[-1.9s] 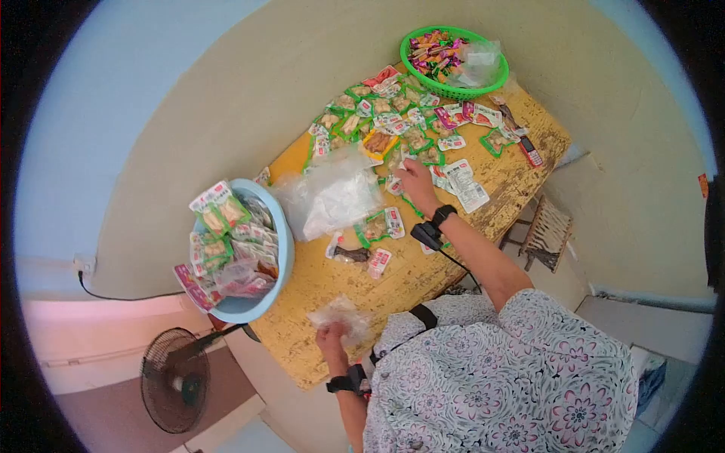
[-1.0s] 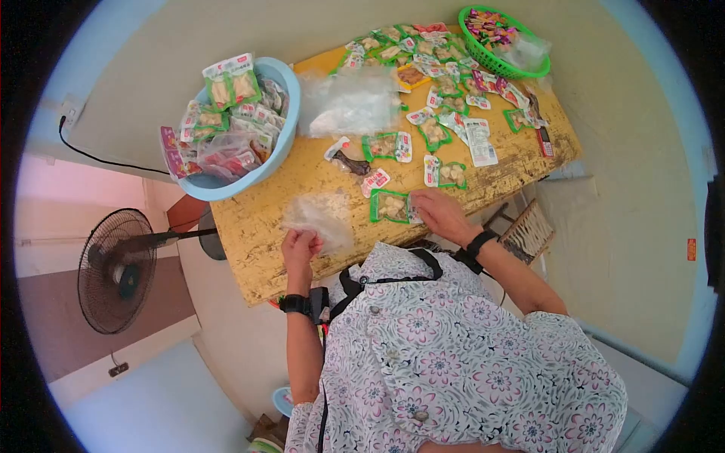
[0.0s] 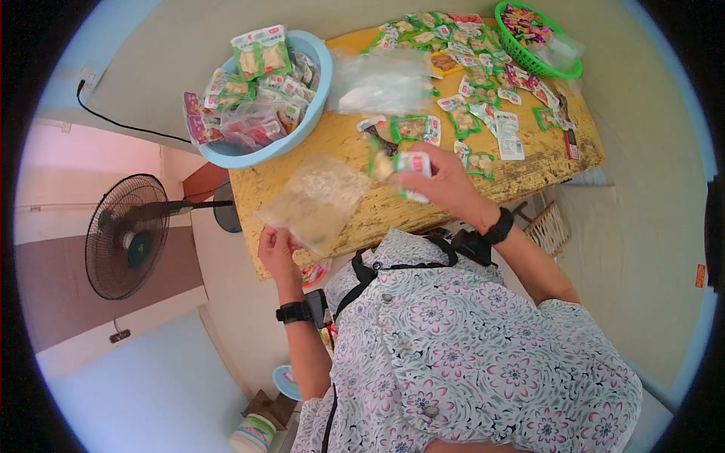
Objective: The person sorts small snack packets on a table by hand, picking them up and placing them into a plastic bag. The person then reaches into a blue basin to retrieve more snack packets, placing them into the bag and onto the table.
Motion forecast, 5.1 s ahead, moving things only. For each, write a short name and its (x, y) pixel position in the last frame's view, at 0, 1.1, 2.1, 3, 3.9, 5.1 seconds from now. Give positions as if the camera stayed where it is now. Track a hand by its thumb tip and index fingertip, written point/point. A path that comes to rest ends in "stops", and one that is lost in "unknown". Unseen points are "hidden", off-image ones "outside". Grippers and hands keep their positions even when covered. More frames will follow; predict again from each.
clear plastic zip bag: (316, 204) (363, 216) (512, 212) (358, 211) (372, 192) (351, 178)
green snack packet: (399, 170) (368, 217) (432, 209) (354, 215) (351, 200) (342, 181)
left hand: (282, 228)/(283, 230) (327, 185)/(329, 188) (331, 197)/(334, 194) (316, 180)/(315, 174) (333, 192)/(329, 188) (319, 194)/(305, 180)
right hand: (397, 180)/(404, 168) (375, 209)/(378, 199) (363, 206)/(364, 197) (375, 191)/(378, 186) (403, 183)/(404, 182) (398, 178)/(397, 176)

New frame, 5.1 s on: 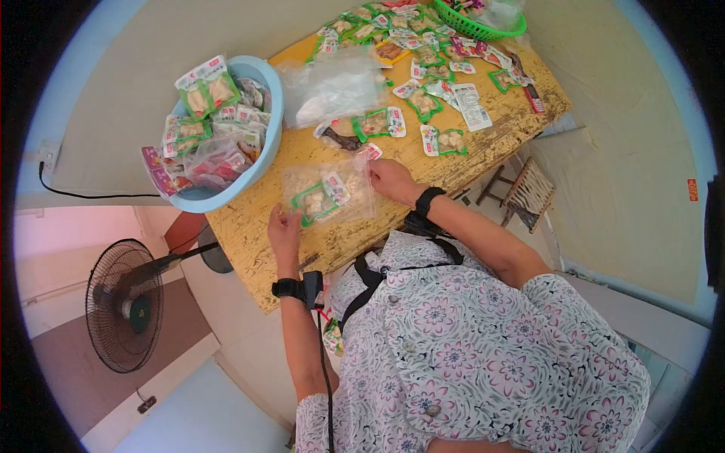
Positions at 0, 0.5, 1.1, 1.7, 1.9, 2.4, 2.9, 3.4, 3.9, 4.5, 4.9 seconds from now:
clear plastic zip bag: (328, 193) (325, 201) (323, 193) (362, 157) (364, 148) (364, 148) (364, 148) (364, 148) (344, 184) (347, 184) (328, 196)
green snack packet: (319, 198) (323, 198) (327, 207) (354, 177) (355, 171) (355, 171) (355, 171) (355, 171) (327, 209) (335, 207) (317, 217)
green snack packet: (444, 142) (444, 142) (444, 142) (444, 142) (444, 142) (438, 148) (399, 169) (368, 168) (422, 176) (377, 190) (331, 193)
left hand: (299, 213)/(282, 204) (305, 206)/(303, 185) (313, 201)/(315, 178) (311, 199)/(308, 178) (301, 206)/(297, 189) (312, 204)/(306, 187) (392, 180)/(375, 153) (353, 169)/(352, 168) (381, 201)/(355, 208) (367, 205)/(359, 210) (367, 208)/(359, 209)
right hand: (373, 177)/(372, 175) (371, 186)/(367, 183) (374, 217)/(364, 222) (459, 147)/(458, 142) (459, 148)/(460, 138) (448, 156)/(455, 130) (409, 173)/(381, 129) (389, 180)/(378, 165) (428, 174)/(423, 174) (382, 186)/(380, 190) (347, 198)/(339, 197)

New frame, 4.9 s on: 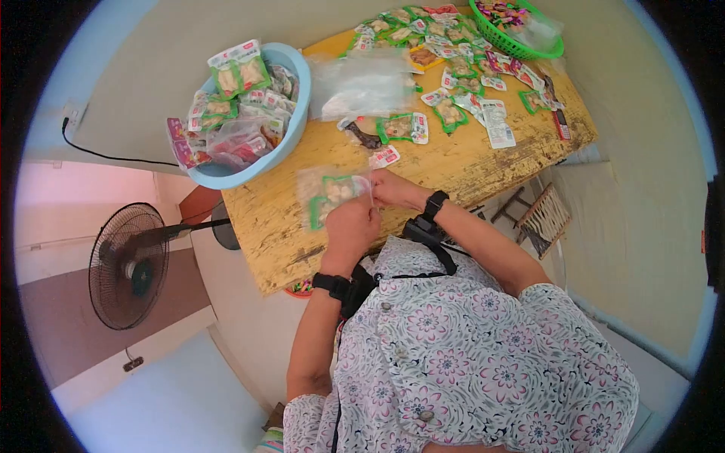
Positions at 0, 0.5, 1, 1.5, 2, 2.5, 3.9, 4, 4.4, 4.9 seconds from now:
clear plastic zip bag: (332, 195) (320, 192) (348, 177) (367, 168) (349, 176) (318, 185) (356, 180) (359, 179) (365, 174) (364, 174)
green snack packet: (319, 213) (312, 210) (332, 200) (341, 191) (330, 195) (310, 202) hidden hidden hidden hidden
green snack packet: (344, 189) (325, 179) (325, 179) (328, 177) (322, 179) (316, 181) (328, 182) stops
green snack packet: (401, 128) (401, 128) (401, 128) (398, 129) (408, 147) (384, 193) (326, 214) stops
green snack packet: (445, 111) (445, 111) (445, 111) (445, 111) (445, 111) (445, 111) (445, 111) (443, 111) (432, 143) (429, 146)
right hand: (359, 197)/(351, 195) (352, 190)/(342, 169) (376, 194)/(371, 193) (428, 143)/(412, 120) (424, 147)/(420, 146) (394, 189)/(390, 189) (449, 128)/(448, 123) (459, 118)/(457, 110) (444, 133)/(441, 124) (444, 134)/(430, 122)

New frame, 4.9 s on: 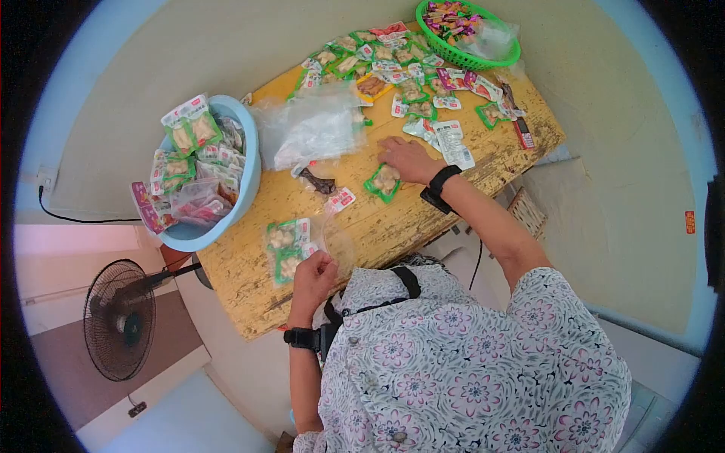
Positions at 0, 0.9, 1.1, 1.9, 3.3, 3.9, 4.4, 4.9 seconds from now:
clear plastic zip bag: (306, 246) (294, 252) (294, 253) (296, 251) (300, 238) (251, 268) (282, 254) (293, 263)
green snack packet: (288, 236) (278, 240) (270, 245) hidden hidden hidden hidden hidden
green snack packet: (385, 180) (342, 242) (321, 238) (292, 234) (286, 234) hidden hidden hidden
left hand: (333, 264)/(330, 268) (332, 265)/(325, 267) (332, 265)/(326, 267) (335, 268)/(331, 266) (324, 267)/(311, 233) (281, 287)/(274, 263) (290, 264)/(262, 239) (291, 270)/(286, 261)
right hand: (397, 167)/(382, 158) (352, 233)/(347, 232) (335, 234)/(328, 231) (306, 237)/(303, 220) (323, 232)/(326, 220) (263, 266)/(262, 260) (294, 250)/(288, 245) (295, 242)/(294, 237)

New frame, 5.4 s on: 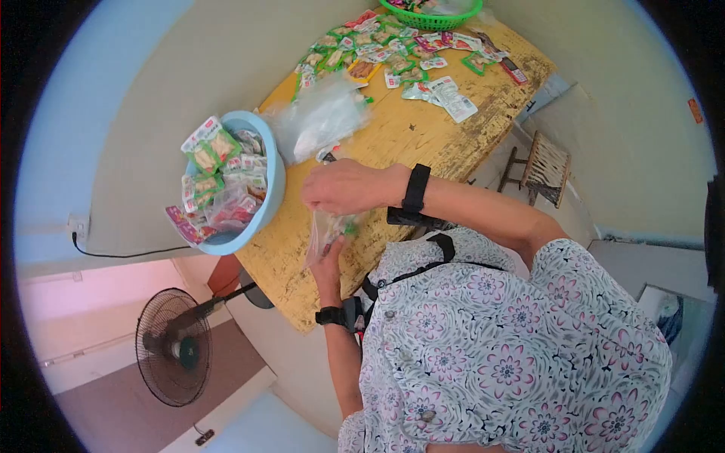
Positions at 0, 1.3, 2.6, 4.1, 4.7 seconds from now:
left hand: (343, 239)/(329, 226) (302, 257)/(302, 254) (323, 214)/(316, 212) (303, 244)/(299, 243) (300, 245)/(294, 247)
right hand: (321, 207)/(322, 202) (332, 195)/(332, 191) (333, 199)/(330, 196) (338, 190)/(334, 184) (325, 205)/(326, 197)

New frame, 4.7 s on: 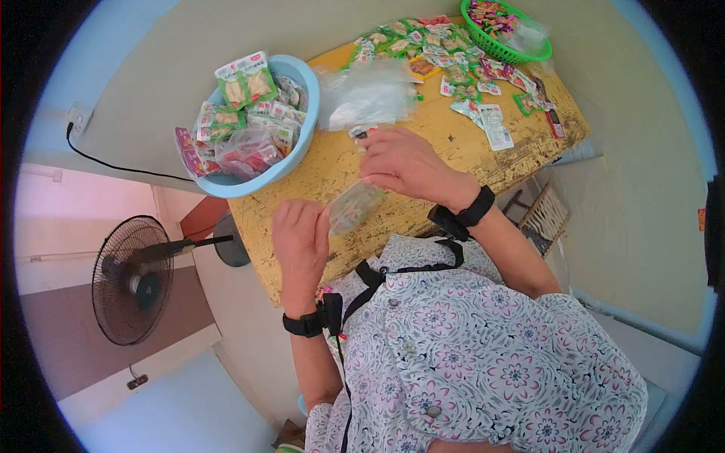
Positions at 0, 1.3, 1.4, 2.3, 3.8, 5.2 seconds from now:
clear plastic zip bag: (355, 207) (353, 200) (347, 201) (341, 180) (354, 198) (244, 156)
left hand: (329, 212)/(322, 212) (332, 221)/(335, 212) (328, 222)/(331, 214) (317, 205)/(324, 201) (331, 208)/(313, 180) (235, 171)/(232, 152)
right hand: (370, 181)/(372, 173) (383, 192)/(373, 186) (381, 192)/(373, 186) (368, 172)/(363, 178) (379, 189)/(389, 184) (413, 185)/(416, 191)

